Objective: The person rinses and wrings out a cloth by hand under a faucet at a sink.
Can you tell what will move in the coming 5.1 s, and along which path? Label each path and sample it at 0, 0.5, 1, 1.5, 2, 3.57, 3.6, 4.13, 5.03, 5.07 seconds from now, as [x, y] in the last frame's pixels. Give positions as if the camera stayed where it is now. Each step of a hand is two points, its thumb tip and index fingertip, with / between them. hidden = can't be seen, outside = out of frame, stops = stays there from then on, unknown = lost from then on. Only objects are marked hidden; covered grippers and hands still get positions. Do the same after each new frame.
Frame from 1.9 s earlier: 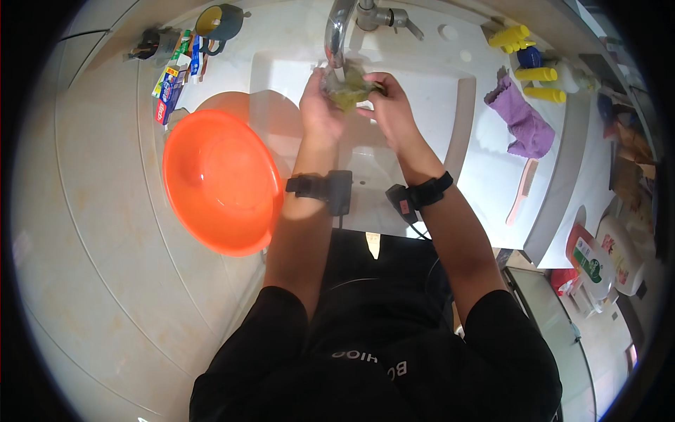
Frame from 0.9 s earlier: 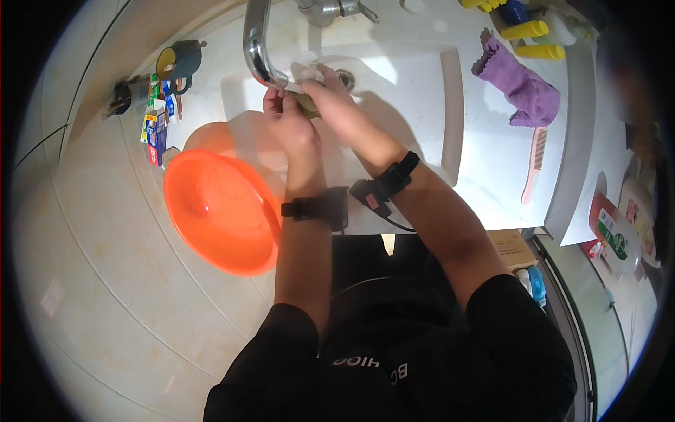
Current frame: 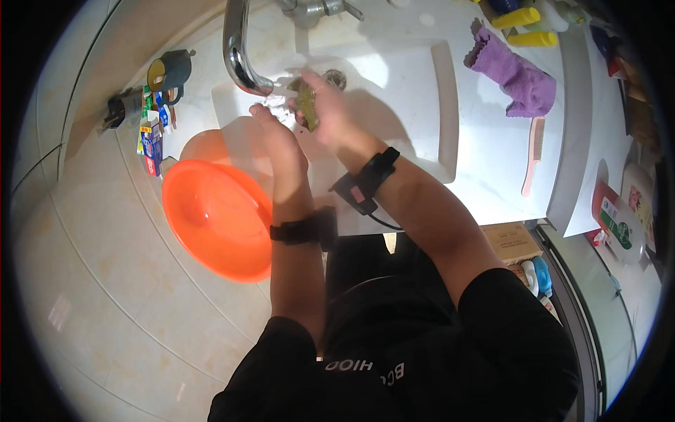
olive green cloth: [306, 104] [319, 119] [309, 116] [298, 108] [303, 118] [293, 116] [296, 112] [302, 104] [311, 91] [309, 93]
left hand: [251, 105]/[268, 93] [292, 113]/[318, 111] [283, 108]/[281, 107] [273, 109]/[272, 112] [275, 116]/[283, 103] [271, 106]/[298, 90] [271, 103]/[298, 87] [283, 92]/[300, 82] [283, 94]/[292, 97] [287, 93]/[291, 98]
right hand: [307, 70]/[300, 78] [317, 88]/[312, 102] [330, 107]/[332, 91] [313, 93]/[315, 81] [317, 120]/[309, 106] [299, 93]/[303, 92] [300, 94]/[306, 90] [286, 96]/[283, 88] [313, 87]/[319, 80] [311, 89]/[319, 83]

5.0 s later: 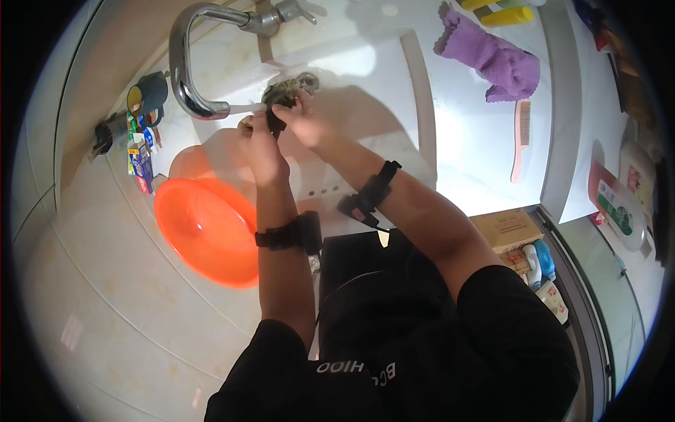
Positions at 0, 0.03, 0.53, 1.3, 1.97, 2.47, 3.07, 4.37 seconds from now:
olive green cloth: [278, 100] [277, 102] [274, 118] [259, 111] [265, 113] [290, 116] [277, 124] [264, 107]
left hand: [251, 107]/[261, 108] [254, 106]/[260, 110] [252, 117]/[246, 127] [226, 131]/[228, 152] [239, 141]/[239, 147] [269, 107]/[286, 97] [247, 116]/[252, 106] [265, 121]/[255, 110]
right hand: [279, 97]/[287, 87] [278, 98]/[288, 90] [277, 89]/[292, 87] [291, 89]/[291, 92] [283, 95]/[292, 80] [295, 167]/[291, 157] [324, 91]/[316, 94] [271, 75]/[255, 91]

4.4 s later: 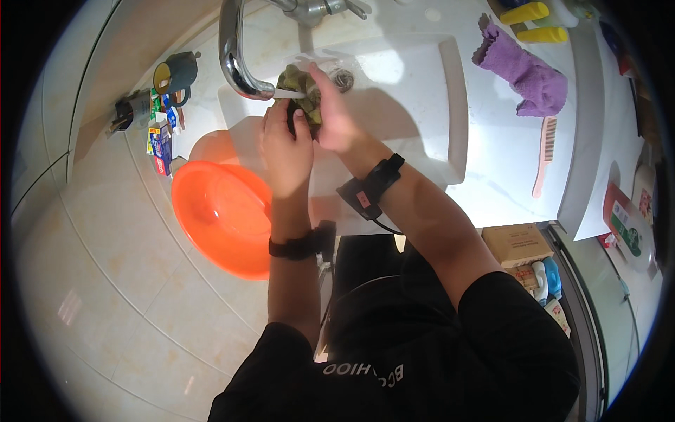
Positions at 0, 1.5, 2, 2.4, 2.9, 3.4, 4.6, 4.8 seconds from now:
olive green cloth: [299, 97] [302, 101] [306, 96] [319, 89] [322, 88] [308, 110] [295, 107] [319, 100]
left hand: [300, 112]/[289, 99] [276, 91]/[289, 79] [276, 85]/[295, 77] [303, 74]/[319, 91] [307, 74]/[311, 76] [308, 108]/[293, 93] [266, 89]/[298, 74] [281, 78]/[314, 69]
right hand: [309, 66]/[292, 79] [296, 85]/[295, 83] [290, 94]/[291, 82] [308, 77]/[301, 85] [336, 80]/[341, 67] [315, 75]/[304, 79] [292, 87]/[291, 91] [326, 62]/[317, 73]

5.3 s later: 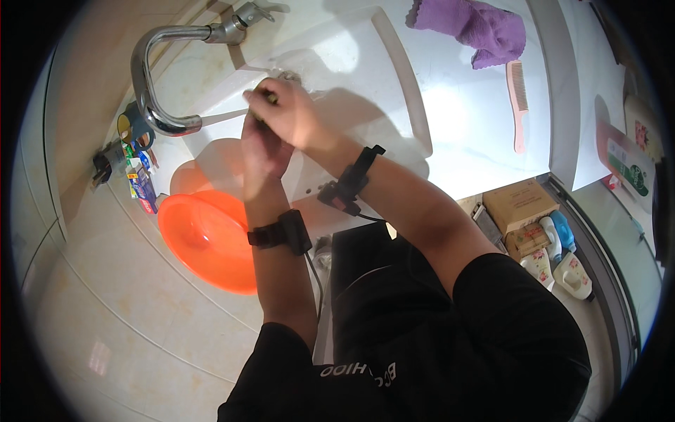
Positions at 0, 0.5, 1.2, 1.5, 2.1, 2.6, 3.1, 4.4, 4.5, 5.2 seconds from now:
olive green cloth: [270, 99] [249, 107] [230, 131] [247, 125] [255, 130] [266, 122] hidden [234, 113] [244, 105] [243, 119]
left hand: [252, 101]/[275, 88] [207, 124]/[219, 104] [167, 172]/[181, 159] [205, 144]/[213, 122] [240, 115]/[253, 104] [225, 115]/[239, 100] [216, 108]/[222, 102] [212, 116]/[228, 96] [224, 108]/[242, 100] [221, 122]/[227, 112]
right hand: [256, 87]/[260, 97] [261, 93]/[270, 78] [269, 85]/[264, 91] [254, 112]/[242, 100] [269, 128]/[261, 121] [260, 88]/[263, 84] [240, 97]/[236, 102] [236, 101]/[243, 94] [232, 87]/[229, 97] [240, 80]/[240, 93]

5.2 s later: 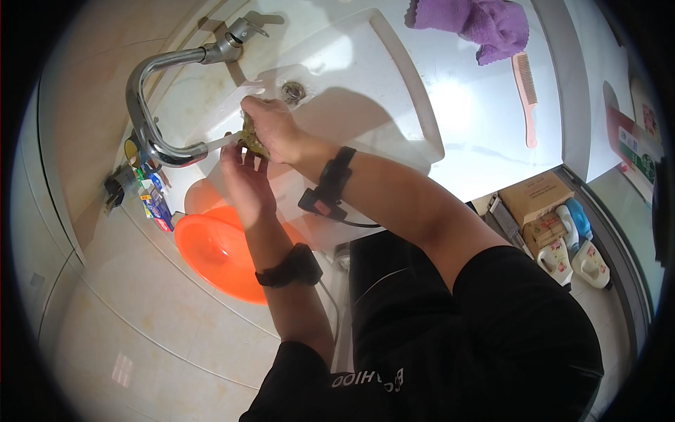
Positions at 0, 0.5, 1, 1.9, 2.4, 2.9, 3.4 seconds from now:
olive green cloth: [251, 136] [248, 134] [252, 129] [235, 145] [271, 115] [238, 147] [253, 129]
left hand: [228, 142]/[234, 129] [233, 123]/[252, 105] [241, 119]/[250, 105] [240, 137]/[253, 122] [243, 145]/[257, 132] [207, 154]/[210, 144] [191, 167]/[199, 140]
right hand: [243, 97]/[244, 110] [240, 124]/[242, 129] [244, 133]/[247, 103] [245, 139]/[245, 129] [248, 171]/[230, 168] [270, 161]/[255, 154] [303, 138]/[296, 138]

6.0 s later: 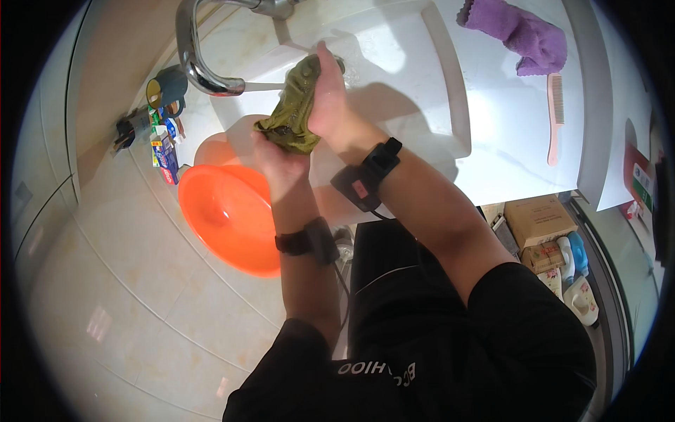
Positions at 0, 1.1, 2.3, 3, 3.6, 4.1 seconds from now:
olive green cloth: [293, 108] [298, 96] [281, 89] [286, 83] [301, 92] [299, 91]
left hand: [254, 124]/[274, 102] [291, 69]/[302, 73] [271, 88]/[282, 73] [279, 91]/[267, 89] [285, 86]/[313, 73] [266, 88]/[283, 77]
right hand: [321, 43]/[308, 68] [306, 117]/[308, 109] [285, 77]/[282, 77] [288, 55]/[280, 73] [295, 58]/[290, 75] [316, 62]/[321, 67]

